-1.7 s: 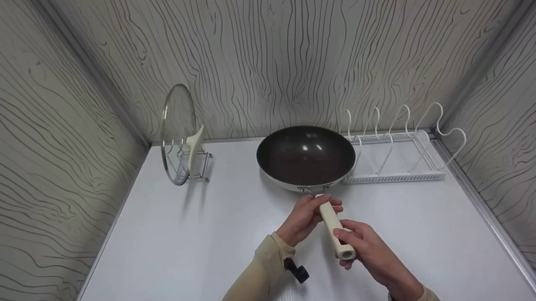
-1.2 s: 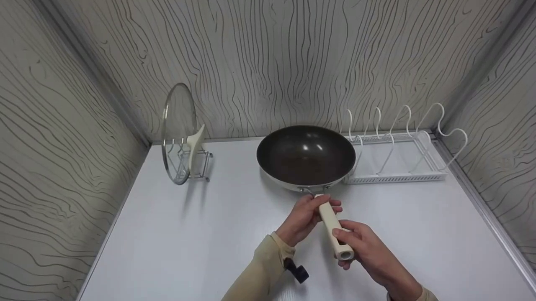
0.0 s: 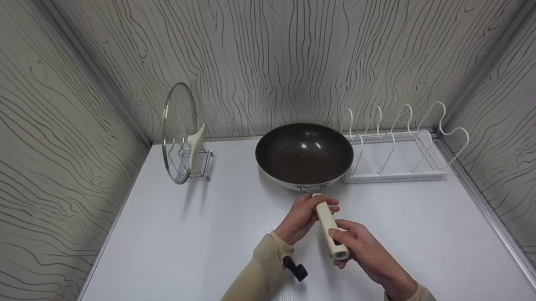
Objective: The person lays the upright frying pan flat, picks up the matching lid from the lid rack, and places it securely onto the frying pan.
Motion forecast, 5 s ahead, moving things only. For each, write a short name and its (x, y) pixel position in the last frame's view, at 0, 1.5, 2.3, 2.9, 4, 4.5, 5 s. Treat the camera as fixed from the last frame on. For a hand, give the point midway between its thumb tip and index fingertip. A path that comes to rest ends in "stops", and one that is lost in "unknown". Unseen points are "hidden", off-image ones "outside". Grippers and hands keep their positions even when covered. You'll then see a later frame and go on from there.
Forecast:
left hand: (335, 203) (331, 207) (331, 210) (330, 212) (327, 212) (330, 213) (320, 215)
right hand: (331, 236) (327, 240) (327, 242) (326, 243) (325, 245) (327, 244) (331, 244)

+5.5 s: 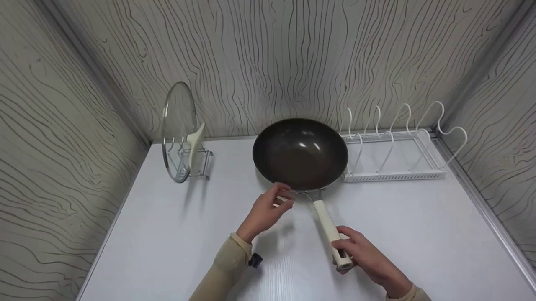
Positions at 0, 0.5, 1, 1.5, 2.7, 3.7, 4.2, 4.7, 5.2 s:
left hand: (299, 203) (271, 182) (239, 158) (214, 144) (203, 149) stops
right hand: (337, 241) (345, 239) (352, 236) (360, 232) (370, 222) stops

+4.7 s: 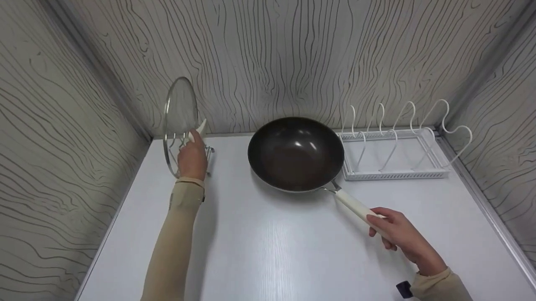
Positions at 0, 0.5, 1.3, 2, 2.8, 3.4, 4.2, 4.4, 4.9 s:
glass lid with cream handle: (183, 129) (183, 128) (182, 129) (180, 126) (180, 123) (172, 118) (178, 113) (181, 114) (190, 114)
left hand: (202, 146) (203, 146) (201, 148) (199, 148) (199, 149) (192, 146) (201, 144) (205, 144) (213, 145)

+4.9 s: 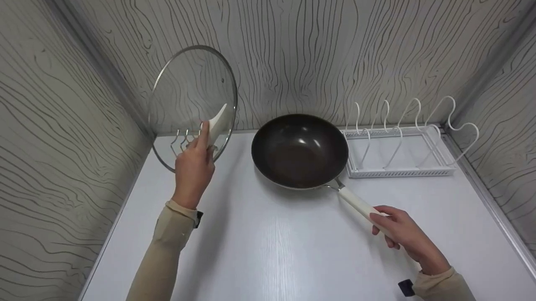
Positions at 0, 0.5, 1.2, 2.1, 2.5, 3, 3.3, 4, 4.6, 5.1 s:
glass lid with cream handle: (193, 110) (203, 113) (218, 122) (235, 129) (243, 130) (250, 132) (253, 133) (261, 135) (263, 137) (263, 139)
left hand: (217, 142) (225, 143) (237, 146) (249, 148) (254, 148) (259, 147) (261, 146) (265, 145) stops

